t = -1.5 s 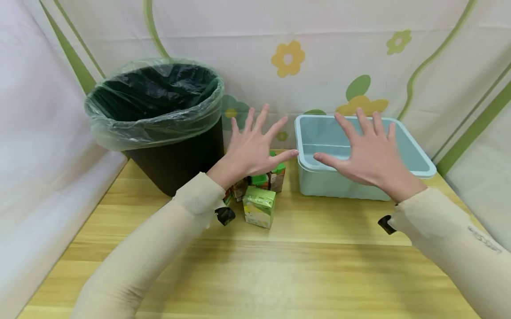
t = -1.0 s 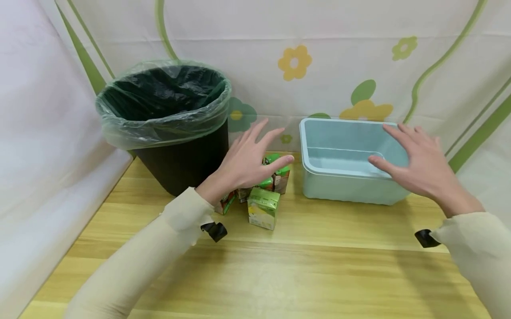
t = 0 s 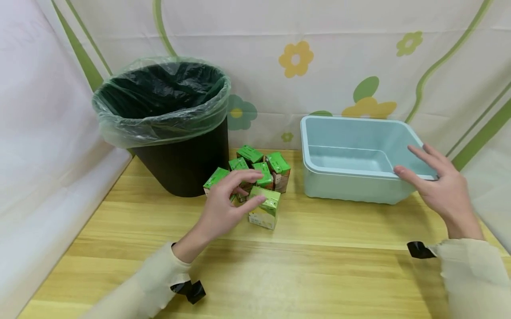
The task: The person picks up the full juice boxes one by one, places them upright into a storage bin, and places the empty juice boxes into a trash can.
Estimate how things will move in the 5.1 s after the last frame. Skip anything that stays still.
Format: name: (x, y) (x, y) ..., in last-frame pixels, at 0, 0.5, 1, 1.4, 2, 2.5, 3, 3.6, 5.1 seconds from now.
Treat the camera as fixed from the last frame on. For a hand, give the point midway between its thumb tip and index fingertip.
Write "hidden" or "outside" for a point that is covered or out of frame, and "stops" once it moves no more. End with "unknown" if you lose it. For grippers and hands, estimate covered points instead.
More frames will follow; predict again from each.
pale green and yellow juice box: (264, 209) (264, 209) (266, 209) (267, 210) (268, 210) (269, 208) (279, 193) (293, 164) (342, 128)
left hand: (264, 188) (266, 202) (267, 207) (269, 208) (269, 208) (271, 206) (282, 190) (292, 158) (336, 114)
right hand: (409, 158) (419, 158) stops

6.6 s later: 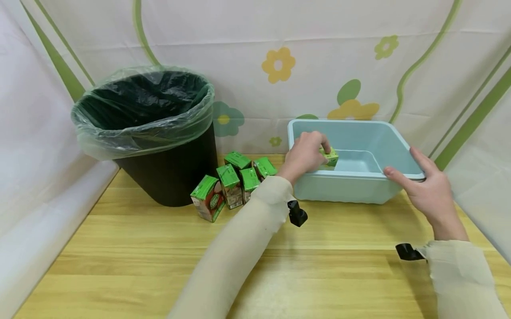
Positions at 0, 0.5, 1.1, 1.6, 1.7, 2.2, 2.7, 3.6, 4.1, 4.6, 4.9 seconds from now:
pale green and yellow juice box: (328, 159) (317, 162) stops
green and red juice box: (250, 183) (250, 183) (250, 183) (250, 183) (250, 183) (250, 183) (251, 189) (253, 195) (257, 197) (264, 197) (268, 185)
left hand: (330, 158) (332, 149) (323, 132) (278, 143) (273, 149) (261, 169) (260, 178) (257, 193) (262, 197) (264, 192) (265, 178)

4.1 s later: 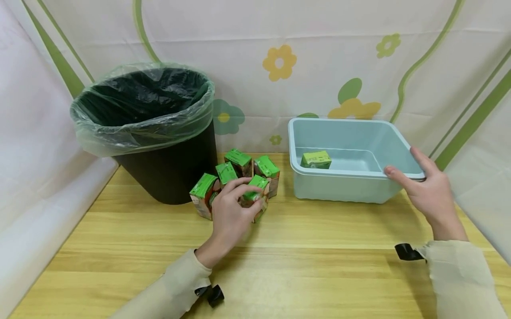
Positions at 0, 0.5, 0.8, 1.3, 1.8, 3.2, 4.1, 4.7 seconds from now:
green and red juice box: (256, 195) (264, 196) (269, 183) (273, 146) (300, 122) (324, 134) (322, 144) (316, 147)
left hand: (262, 195) (264, 191) (265, 177) (263, 135) (291, 111) (327, 126) (326, 141) (327, 131)

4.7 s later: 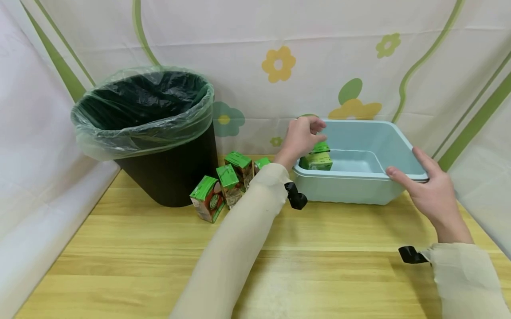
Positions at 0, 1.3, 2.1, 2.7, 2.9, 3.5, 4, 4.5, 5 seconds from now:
green and red juice box: (262, 167) (262, 167) (262, 167) (266, 174) (268, 173) (268, 172) (269, 173) (271, 167) (269, 148)
left hand: (328, 131) (278, 130) (277, 160) (272, 167) (272, 168) (273, 170) (273, 170) (273, 162) (269, 139)

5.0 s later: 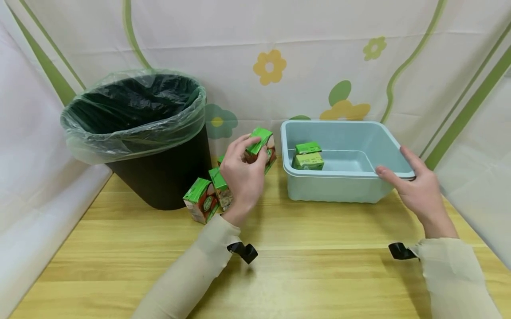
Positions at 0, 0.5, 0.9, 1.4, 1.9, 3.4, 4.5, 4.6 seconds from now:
green and red juice box: (262, 149) (273, 131) (294, 130) (318, 148) (322, 156) (320, 163) (316, 166) (316, 166)
left hand: (262, 140) (271, 118) (292, 116) (319, 133) (326, 147) (323, 161) (321, 144) unknown

